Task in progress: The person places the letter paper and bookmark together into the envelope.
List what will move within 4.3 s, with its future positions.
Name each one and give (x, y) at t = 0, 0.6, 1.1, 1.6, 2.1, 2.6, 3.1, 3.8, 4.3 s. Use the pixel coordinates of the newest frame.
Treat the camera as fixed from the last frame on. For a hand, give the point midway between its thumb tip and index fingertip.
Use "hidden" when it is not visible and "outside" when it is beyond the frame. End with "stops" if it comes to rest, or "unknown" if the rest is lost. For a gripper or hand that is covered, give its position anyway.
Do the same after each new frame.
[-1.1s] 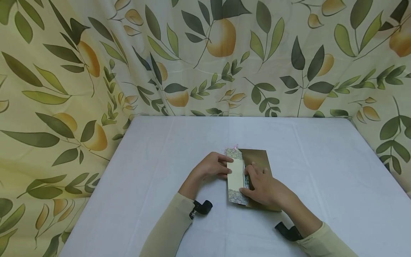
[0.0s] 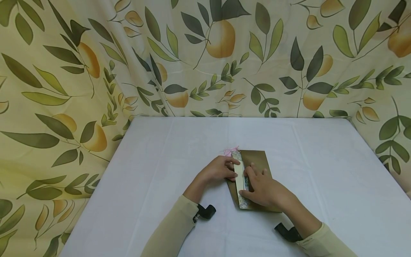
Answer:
left hand: (246, 170) (246, 168) (249, 167) (249, 168) (248, 170) (240, 158) (236, 154) (238, 162) (245, 172)

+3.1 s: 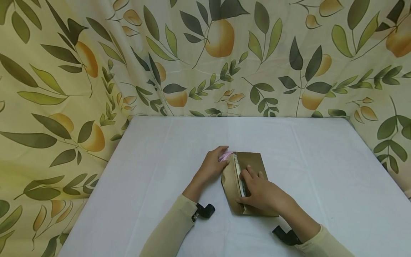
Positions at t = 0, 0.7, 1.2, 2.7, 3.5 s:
left hand: (235, 153) (237, 162) (244, 171) (233, 164) (254, 173)
right hand: (246, 189) (246, 189) (246, 190) (252, 181) (258, 180)

